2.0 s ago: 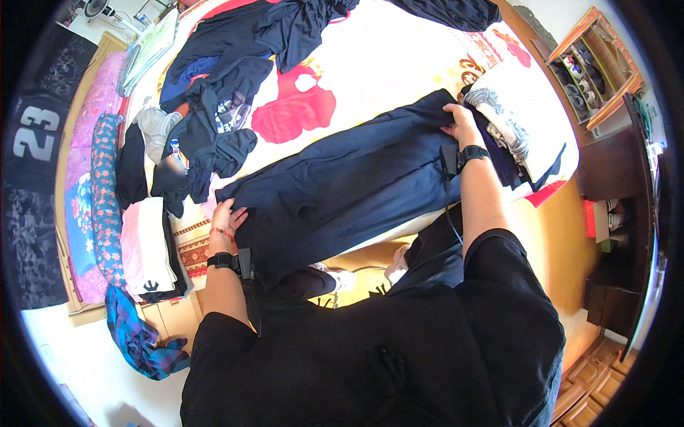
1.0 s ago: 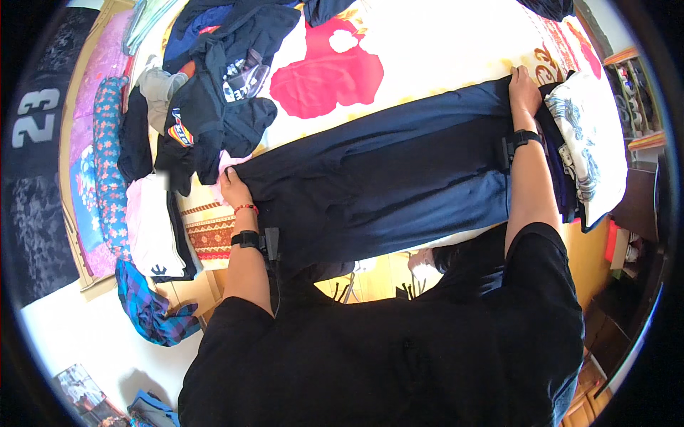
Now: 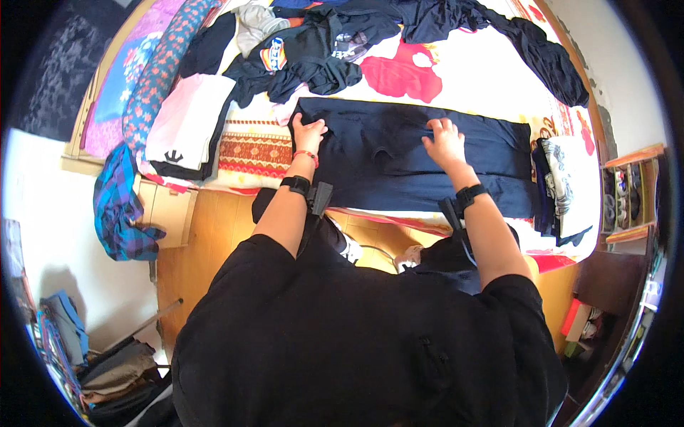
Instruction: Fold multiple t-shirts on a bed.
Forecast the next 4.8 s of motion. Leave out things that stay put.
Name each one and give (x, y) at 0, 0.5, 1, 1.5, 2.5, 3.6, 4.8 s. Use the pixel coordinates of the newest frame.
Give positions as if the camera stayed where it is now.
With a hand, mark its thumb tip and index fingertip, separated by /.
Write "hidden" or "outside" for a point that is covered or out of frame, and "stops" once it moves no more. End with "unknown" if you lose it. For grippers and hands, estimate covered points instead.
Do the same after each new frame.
navy t-shirt with white bear print: (411, 158) (406, 167) (393, 160) (388, 167) (407, 160) (442, 156) (420, 167)
left hand: (322, 122)/(301, 115) (310, 165)/(301, 157) (289, 172)/(283, 174) (293, 184)/(296, 186) (289, 203)/(285, 197) (392, 147)/(396, 127) (406, 153)/(405, 130)
right hand: (424, 140)/(428, 127) (388, 134)/(387, 128) (387, 169)/(385, 160) (384, 164)/(378, 157) (446, 171)/(445, 166) (516, 135)/(526, 133) (523, 153)/(533, 156)

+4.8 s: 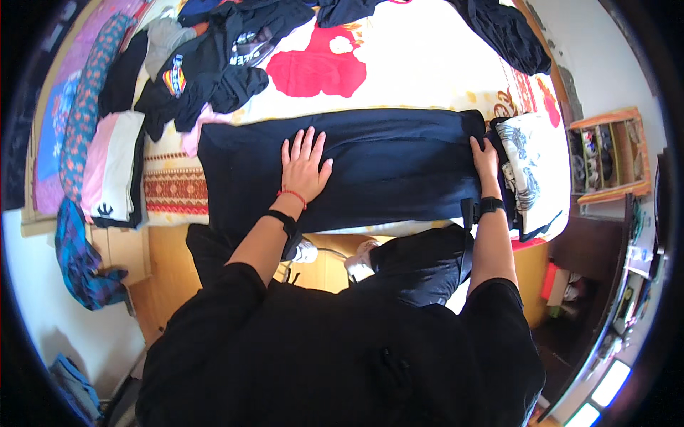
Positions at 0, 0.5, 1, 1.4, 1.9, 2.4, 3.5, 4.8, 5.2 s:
navy t-shirt with white bear print: (347, 171) (308, 178) (324, 168) (327, 163) (326, 164) (336, 164) (315, 173) (362, 147) (367, 165)
left hand: (328, 161)/(322, 135) (296, 148)/(302, 142) (329, 121)/(312, 119) (333, 116)/(320, 126) (316, 120)/(307, 119) (329, 105)/(324, 105) (295, 179)/(291, 179) (439, 189)/(444, 161) (333, 141)/(309, 119)
right hand: (471, 134)/(484, 135) (327, 219)/(326, 192) (421, 171)/(421, 166) (405, 114)/(405, 106) (403, 106)/(403, 104) (397, 126)/(408, 108) (355, 221)/(367, 192) (420, 186)/(418, 182) (403, 194)/(422, 190)

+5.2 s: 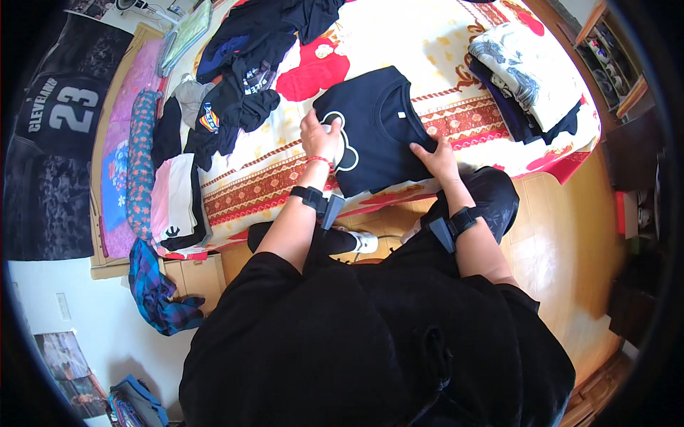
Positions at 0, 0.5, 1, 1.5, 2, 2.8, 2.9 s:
navy t-shirt with white bear print: (374, 130) (357, 122) (369, 145) stops
left hand: (338, 121)/(313, 111) (310, 121)/(305, 117) (317, 170)/(302, 167) (314, 142)/(309, 142) (310, 118)/(309, 121) (320, 145)/(322, 151) (323, 148)/(322, 153)
right hand: (415, 144)/(436, 138) (408, 99)/(415, 86) (419, 131)/(437, 127) (414, 134)/(426, 122) (411, 116)/(421, 112) (415, 106)/(418, 114) (413, 110)/(417, 116)

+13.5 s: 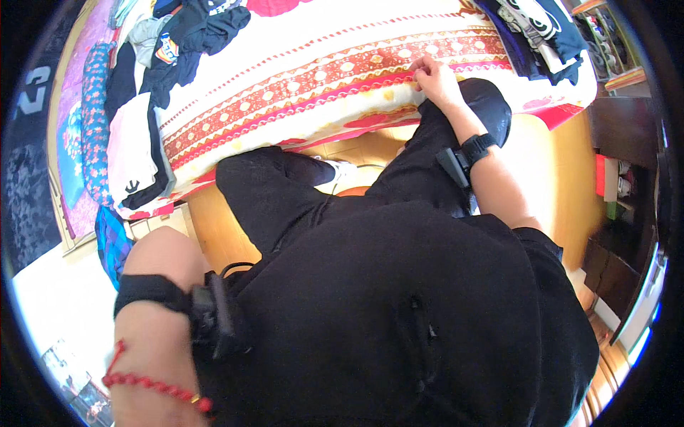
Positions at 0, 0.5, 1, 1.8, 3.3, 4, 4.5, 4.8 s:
black Dickies logo t-shirt: (187, 45) (187, 45) (187, 45) (183, 45) (292, 115) (341, 70) (383, 103) (388, 106)
right hand: (419, 71)/(415, 66) (426, 75)/(423, 72) (423, 72)/(424, 70) (407, 86)/(419, 68) (363, 79)/(347, 66) (535, 6)/outside (501, 72)/(497, 60) (405, 109)/(399, 76)

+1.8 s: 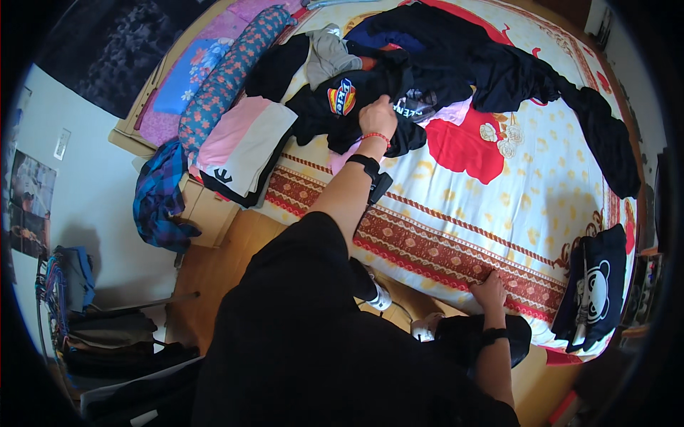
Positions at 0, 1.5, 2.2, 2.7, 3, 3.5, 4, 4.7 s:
black Dickies logo t-shirt: (347, 109) (392, 343) (443, 305) (448, 313) (449, 312) (444, 308) (427, 318) (489, 383)
left hand: (390, 109)/(391, 107) (396, 303)/(403, 292) (415, 308)/(423, 294) (402, 341)/(409, 334) (402, 357)/(410, 353) (397, 353)/(404, 346) (377, 273)/(395, 255) unknown
right hand: (475, 286)/(492, 276) (458, 335)/(457, 322) (588, 324)/(597, 308) (539, 326)/(544, 316) (459, 305)/(476, 282) (469, 294)/(482, 287) (568, 329)/(573, 315) unknown

